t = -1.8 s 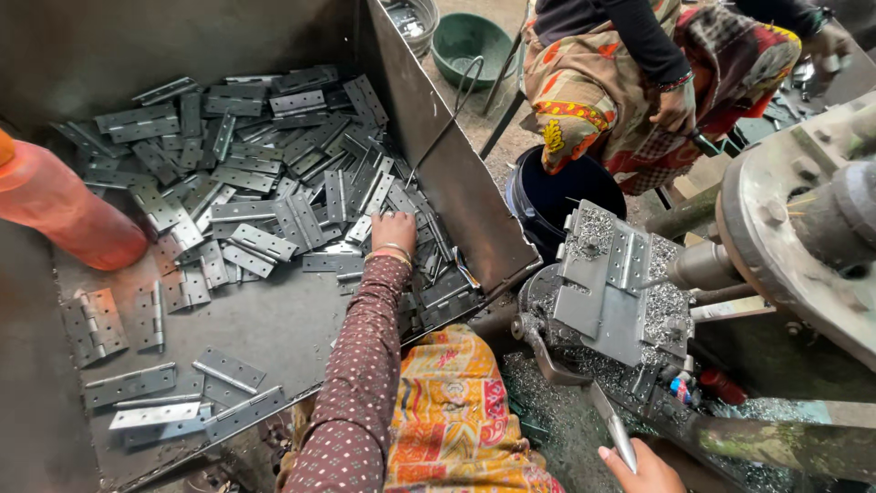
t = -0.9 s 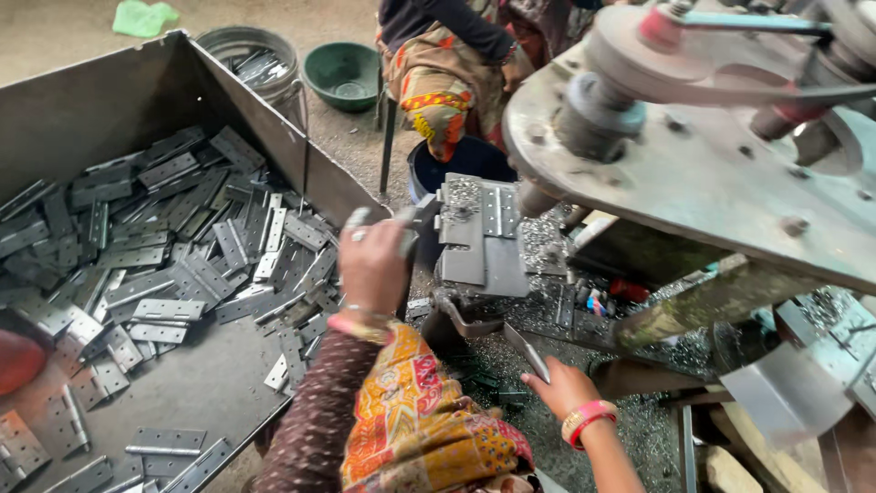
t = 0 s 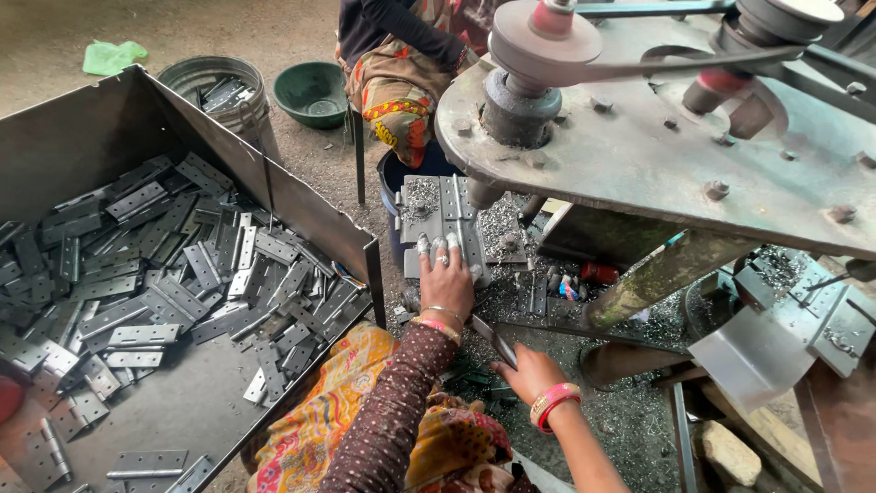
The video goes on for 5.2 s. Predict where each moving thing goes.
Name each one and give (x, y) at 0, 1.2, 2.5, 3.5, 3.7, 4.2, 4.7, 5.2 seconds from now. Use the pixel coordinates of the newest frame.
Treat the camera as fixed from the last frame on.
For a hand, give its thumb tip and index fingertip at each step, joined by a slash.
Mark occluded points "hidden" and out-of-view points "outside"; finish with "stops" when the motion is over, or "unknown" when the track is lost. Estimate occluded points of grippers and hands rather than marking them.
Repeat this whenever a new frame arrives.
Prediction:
metal lever handle: (494, 341) (486, 363) (497, 344) (487, 362) (493, 353) (493, 352) (493, 351) (499, 358)
steel hinge: (461, 249) (456, 220) (469, 271) (460, 243) (460, 239) (459, 228) (456, 216) (455, 204)
left hand: (468, 273)/(459, 258) (458, 252)/(454, 246) (480, 288)/(479, 280) (462, 277)/(456, 266) (461, 270)/(458, 261) (460, 255)/(456, 245) (460, 258)/(456, 251) (447, 269)/(448, 261)
right hand: (497, 368)/(517, 365) (491, 387)/(506, 387) (493, 364)/(512, 357) (489, 392)/(502, 392) (497, 384)/(516, 377) (497, 383)/(516, 381) stops

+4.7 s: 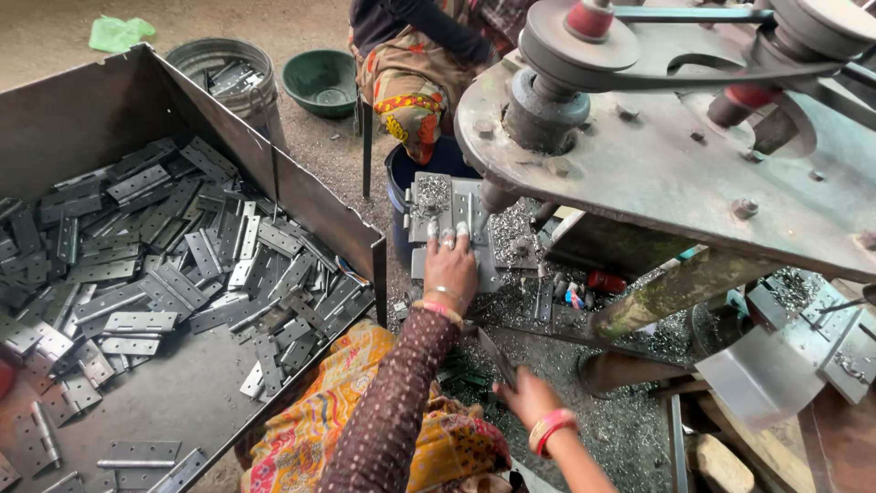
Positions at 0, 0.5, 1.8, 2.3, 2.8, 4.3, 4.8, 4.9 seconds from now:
metal lever handle: (495, 356) (501, 363) (510, 352) (502, 351) (497, 358) (492, 365) (490, 377) (493, 370)
steel hinge: (468, 218) (470, 206) (470, 206) (474, 207) (474, 207) (472, 186) hidden hidden
steel hinge: hidden hidden (458, 254) (478, 256) (476, 254) (474, 233) (472, 233) (470, 226)
left hand: (469, 260)/(466, 253) (457, 272)/(458, 263) (458, 294)/(455, 265) (480, 285)/(474, 266) (478, 280)/(474, 260) (474, 265)/(471, 255) stops

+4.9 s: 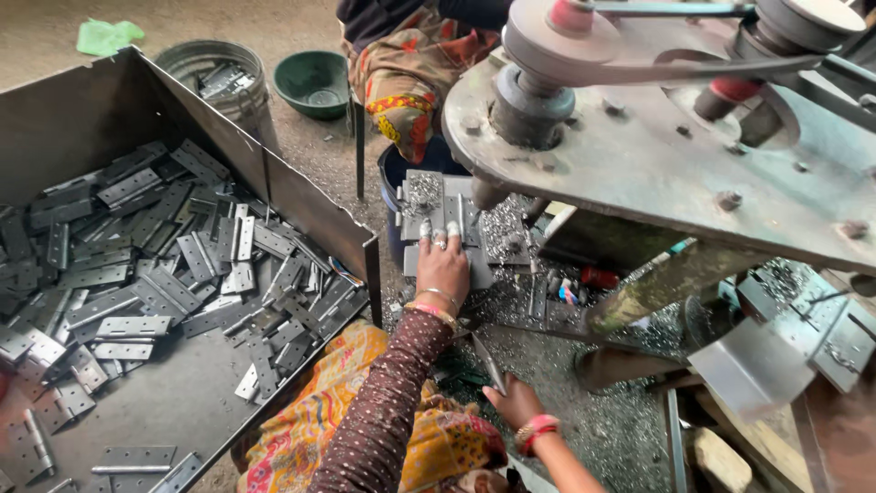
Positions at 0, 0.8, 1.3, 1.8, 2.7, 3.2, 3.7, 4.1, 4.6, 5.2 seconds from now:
metal lever handle: (487, 362) (491, 344) (492, 334) (497, 347) (487, 357) (486, 364) (493, 372) (518, 348) (544, 358) (508, 344)
steel hinge: (460, 219) (472, 276) (471, 259) (468, 252) (463, 225) (460, 221) (464, 211) stops
steel hinge: (238, 278) (238, 278) (238, 278) (238, 278) (238, 278) (238, 278) (238, 278) (238, 278) (239, 269) (470, 258)
left hand: (462, 258)/(457, 255) (466, 306)/(467, 285) (475, 268)/(470, 254) (477, 276)/(463, 260) (464, 260)/(462, 256) (463, 270)/(461, 266) (471, 266)/(468, 261) (301, 258)/(287, 245) (253, 263)/(248, 258) (474, 304)/(474, 273)
right hand: (487, 387)/(503, 389) (508, 349)/(523, 337) (511, 351)/(527, 339) (503, 367)/(517, 354) (487, 385)/(504, 376) (486, 396)/(502, 388) (491, 400)/(507, 398) (525, 374)/(538, 359) (541, 379)/(556, 360) (509, 363)/(523, 353)

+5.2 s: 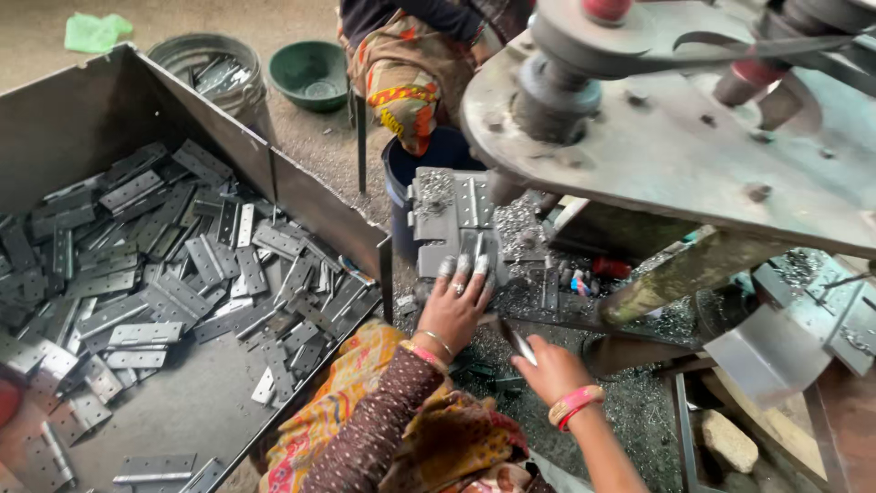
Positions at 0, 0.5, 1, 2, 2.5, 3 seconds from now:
metal lever handle: (516, 341) (504, 342) (501, 352) (500, 349) (501, 354) (496, 359)
steel hinge: (478, 257) (476, 246) (477, 242) (471, 211) stops
left hand: (483, 303)/(482, 272) (482, 276)/(472, 265) (481, 270)/(474, 260) (477, 249)/(470, 246) (473, 244)/(467, 240) (471, 245)/(467, 245)
right hand: (518, 360)/(531, 350) (510, 367)/(527, 360) (505, 384)/(521, 374) (502, 374)/(517, 365) (505, 385)/(523, 378) (498, 391)/(511, 385)

